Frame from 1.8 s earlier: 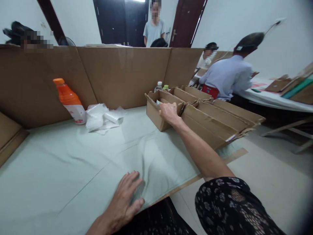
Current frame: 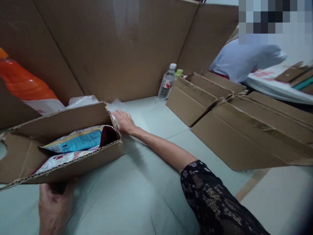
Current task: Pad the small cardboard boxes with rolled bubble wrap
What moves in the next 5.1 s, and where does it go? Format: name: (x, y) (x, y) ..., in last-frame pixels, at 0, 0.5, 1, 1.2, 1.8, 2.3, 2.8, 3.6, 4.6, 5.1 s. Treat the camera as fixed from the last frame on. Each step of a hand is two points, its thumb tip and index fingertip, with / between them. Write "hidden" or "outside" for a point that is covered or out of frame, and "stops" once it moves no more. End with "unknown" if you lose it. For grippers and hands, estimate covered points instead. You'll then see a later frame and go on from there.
small cardboard box with blue and white snack packets: (64, 147) (62, 150) (63, 160) stops
bubble wrap strip: (116, 108) (137, 139) (146, 160) (149, 163) (159, 216) (163, 215) (157, 183) (145, 193) (146, 220) (141, 233)
right hand: (115, 125)/(112, 115) (149, 135)/(142, 132) (161, 173)/(161, 166) (158, 168)/(161, 169) (168, 193)/(165, 183) (173, 201)/(161, 191) (171, 214)/(163, 196) (161, 222)/(152, 209) (158, 230)/(149, 211) outside/(144, 219)

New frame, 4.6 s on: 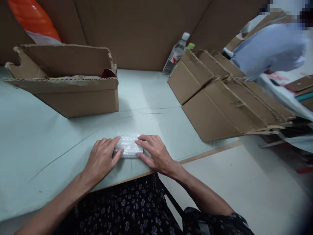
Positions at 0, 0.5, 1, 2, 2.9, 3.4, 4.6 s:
small cardboard box with blue and white snack packets: (68, 84) (68, 84) (68, 84) (68, 84) (118, 117) (106, 117) hidden
bubble wrap strip: (129, 146) (124, 150) (134, 144) (83, 81) (120, 111) (100, 115) hidden
left hand: (121, 149)/(121, 139) (118, 148)/(110, 132) (83, 116)/(64, 85) (44, 104)/outside (103, 159)/(85, 140) (81, 149)/(49, 122) outside
right hand: (136, 154)/(133, 144) (131, 155)/(128, 147) (135, 145)/(133, 142) (90, 66)/(86, 63) (142, 118)/(144, 105) (128, 126)/(129, 114) (84, 126)/(76, 116)

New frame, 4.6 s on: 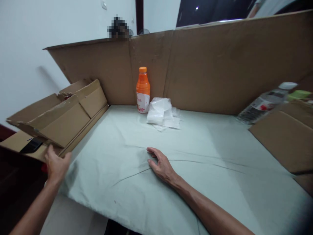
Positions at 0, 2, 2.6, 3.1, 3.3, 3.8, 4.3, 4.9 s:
small cardboard box with blue and white snack packets: (53, 121) hidden hidden (88, 119) (88, 119) (88, 119) (88, 119) hidden
small cardboard box with purple and white packs: hidden (185, 177) (210, 153) (204, 139) (206, 138) (201, 137) stops
long bubble wrap strip: hidden (159, 113) (159, 113) (159, 113) (158, 114) (143, 120) (136, 127) (131, 135)
left hand: (73, 149)/(58, 142) (150, 194)/(142, 181) (175, 166)/(169, 154) (155, 137)/(156, 135) (154, 117)/(155, 114) (134, 117)/(134, 121) (125, 133)/(124, 136) (164, 117)/(163, 116)
right hand: (149, 159)/(146, 148) (259, 231)/(251, 201) (228, 179)/(225, 175) (217, 165)/(218, 163) (217, 165)/(219, 164) (216, 165)/(219, 164) (214, 163)/(217, 161) (217, 165)/(218, 163)

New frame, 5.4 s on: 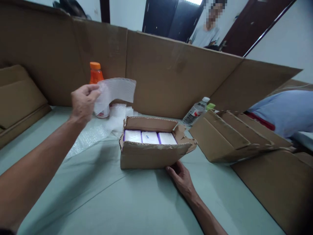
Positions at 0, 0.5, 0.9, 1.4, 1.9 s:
wide bubble wrap sheet: (115, 91) (72, 211) (109, 182) (96, 213) (129, 229)
left hand: (98, 88)/(96, 86) (52, 208)/(57, 208) (123, 162)/(118, 150) (115, 199)/(113, 173) (108, 200)/(106, 179)
right hand: (166, 166)/(167, 160) (167, 167)/(165, 157) (168, 169)/(167, 152) (163, 203)/(156, 176) (156, 220)/(152, 206)

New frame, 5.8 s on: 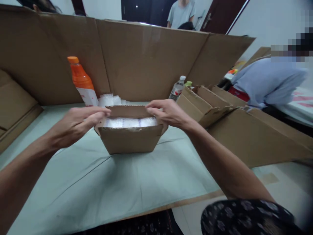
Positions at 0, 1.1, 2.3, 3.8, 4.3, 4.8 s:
small cardboard box with purple and white packs: (131, 131) (129, 136) (71, 141) (22, 104) (33, 106) (43, 107)
wide bubble wrap sheet: (130, 122) (129, 132) (74, 136) (13, 106) hidden hidden
left hand: (102, 113)/(102, 115) (112, 99)/(110, 98) (56, 180)/(43, 161) (42, 127)/(36, 123) unknown
right hand: (149, 108)/(149, 114) (159, 141)/(158, 144) (107, 141)/(105, 128) (59, 144)/(58, 138) (115, 154)/(115, 150) (197, 102)/(197, 107)

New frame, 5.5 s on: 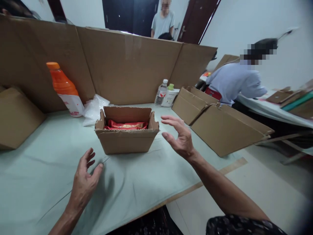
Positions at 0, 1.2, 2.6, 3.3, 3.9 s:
bubble wrap piece: hidden (103, 123) (103, 118) (76, 156) (75, 197)
left hand: (101, 160)/(91, 148) (122, 154)/(117, 140) (111, 125)/(115, 125) (67, 169)/(62, 167) (55, 209)/(54, 210)
right hand: (161, 134)/(159, 124) (155, 147)/(152, 143) (91, 166)/(89, 162) (92, 162)/(88, 161) (93, 168)/(88, 165)

